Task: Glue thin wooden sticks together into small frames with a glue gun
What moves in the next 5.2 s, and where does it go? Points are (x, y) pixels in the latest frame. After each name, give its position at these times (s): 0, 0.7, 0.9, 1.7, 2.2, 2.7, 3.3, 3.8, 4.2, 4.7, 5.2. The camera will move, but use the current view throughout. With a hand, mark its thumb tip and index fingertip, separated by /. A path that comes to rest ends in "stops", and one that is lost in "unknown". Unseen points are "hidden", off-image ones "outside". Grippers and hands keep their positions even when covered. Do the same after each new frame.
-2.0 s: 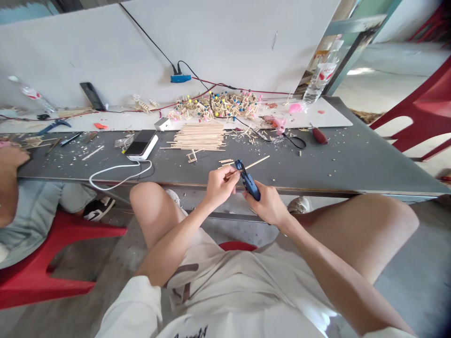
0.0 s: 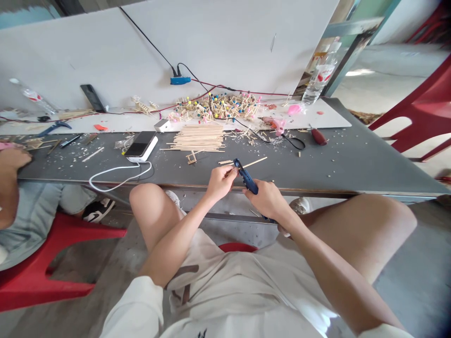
dark blue hand cutter: (248, 179) (248, 180) (249, 180) (269, 173) (289, 165) (316, 160) (313, 161) (374, 129) (359, 152) (366, 155) (366, 155)
long thin wooden stick: (254, 162) (255, 164) (256, 164) (265, 154) stops
short wooden stick piece: hidden hidden hidden (218, 162) (224, 167) (223, 166) (223, 164) (224, 163) (224, 164) (227, 165) (229, 166)
left hand: (241, 167)/(237, 179) (240, 167)/(236, 180) (240, 167)/(237, 180) (225, 158)/(226, 161) (228, 168)/(229, 167) (223, 166)/(226, 165) (224, 164)/(229, 165) (221, 167)/(229, 166) (220, 166)/(227, 163) (225, 166)/(229, 167) (224, 168)/(228, 169)
right hand: (247, 190)/(249, 194) (246, 191)/(250, 196) (247, 191)/(250, 194) (259, 178)/(266, 185) (275, 171)/(280, 176) (298, 164)/(302, 172) (295, 164)/(295, 169) (342, 145)/(350, 148) (342, 160)/(363, 156) (342, 149)/(365, 149) (327, 136)/(333, 132)

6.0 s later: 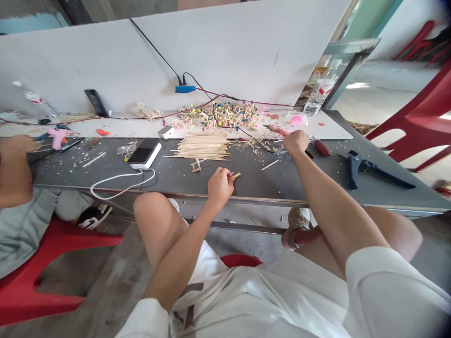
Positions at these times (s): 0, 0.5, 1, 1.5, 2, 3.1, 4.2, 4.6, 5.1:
pink glue gun: (285, 133) (306, 138) (298, 167) (291, 172) (290, 173) (284, 175) (284, 173) (314, 174) (316, 184)
short wooden stick piece: (235, 177) (234, 176) (256, 182) (260, 187) (262, 190) (261, 189) (260, 186) (248, 177) (251, 180)
left hand: (233, 177)/(231, 178) (227, 172)/(231, 174) (252, 185)/(253, 187) (260, 190)/(259, 190) (261, 197)/(261, 181) (260, 196)/(257, 181) (261, 194)/(257, 181) (251, 185)/(245, 171) (254, 190)/(249, 174)
right hand: (283, 135)/(286, 137) (283, 162)/(286, 158) (270, 170)/(272, 172) (262, 181)/(267, 176) (264, 183)/(265, 179) (262, 185)/(262, 183) (263, 182)/(263, 182) (284, 177)/(286, 181) (285, 188)/(287, 191)

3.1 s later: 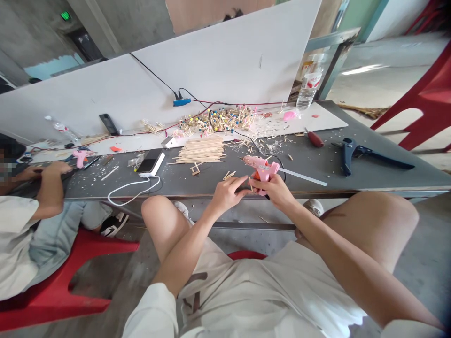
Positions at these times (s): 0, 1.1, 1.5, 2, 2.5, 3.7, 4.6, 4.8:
pink glue gun: (262, 168) (263, 167) (281, 164) (280, 172) (279, 177) stops
short wooden stick piece: (251, 184) (250, 182) (236, 174) (236, 176) (237, 178) stops
left hand: (252, 191)/(248, 178) (252, 189)/(248, 177) (239, 180)/(234, 169) (239, 185)/(234, 171) (240, 187)/(234, 172) stops
right hand: (249, 180)/(252, 178) (250, 177)/(252, 178) (265, 170)/(271, 175) (265, 180)/(271, 183) (264, 188)/(272, 189) (267, 191)/(271, 189) stops

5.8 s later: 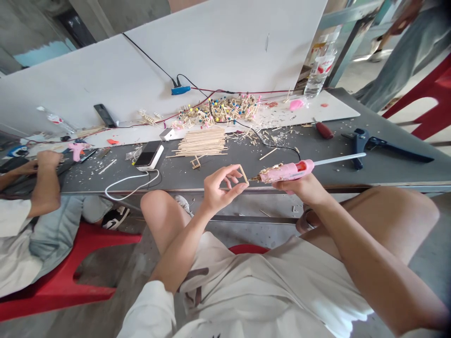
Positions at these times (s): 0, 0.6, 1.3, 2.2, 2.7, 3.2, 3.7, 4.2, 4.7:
left hand: (247, 186)/(241, 168) (248, 187)/(243, 168) (249, 189)/(244, 169) (250, 190)/(245, 170) (251, 191)/(245, 171) (251, 192)/(246, 171) (252, 193)/(247, 172) stops
right hand: (274, 185)/(280, 183) (274, 185)/(284, 184) (275, 185)/(281, 182) (275, 184)/(283, 182) (275, 183)/(285, 182) (276, 183)/(282, 181) (277, 182)/(287, 181) stops

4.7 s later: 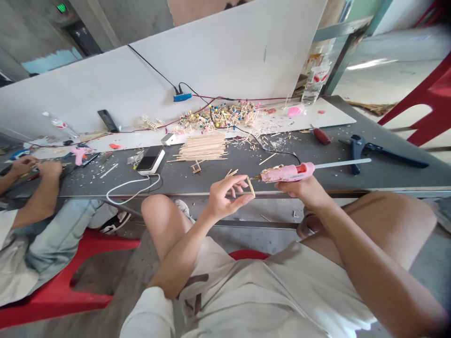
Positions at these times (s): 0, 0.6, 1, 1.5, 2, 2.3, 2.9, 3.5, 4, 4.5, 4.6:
pink glue gun: (288, 174) (288, 173) (288, 173) (288, 173) (289, 173) (291, 172) (308, 154) (271, 150) stops
short wooden stick piece: (251, 186) (252, 187) (252, 187) (252, 187) (252, 187) (251, 186) (239, 176) (221, 165) (225, 167) (229, 168) (230, 169)
left hand: (253, 198)/(249, 178) (254, 199)/(250, 179) (255, 199)/(250, 179) (254, 199)/(250, 180) (254, 199)/(249, 179) (253, 198)/(249, 178) (242, 185)/(235, 168) (224, 172)/(217, 159) (229, 175)/(221, 161) (233, 176)/(226, 162) (234, 177)/(226, 163)
right hand: (274, 186)/(288, 184) (277, 186)/(287, 184) (277, 185)/(284, 185) (277, 185)/(285, 185) (277, 186)/(282, 184) (276, 185)/(280, 182) (294, 162)/(295, 153) (269, 158)/(273, 154) (244, 175)/(231, 169) (239, 174)/(238, 177) (241, 174)/(239, 177)

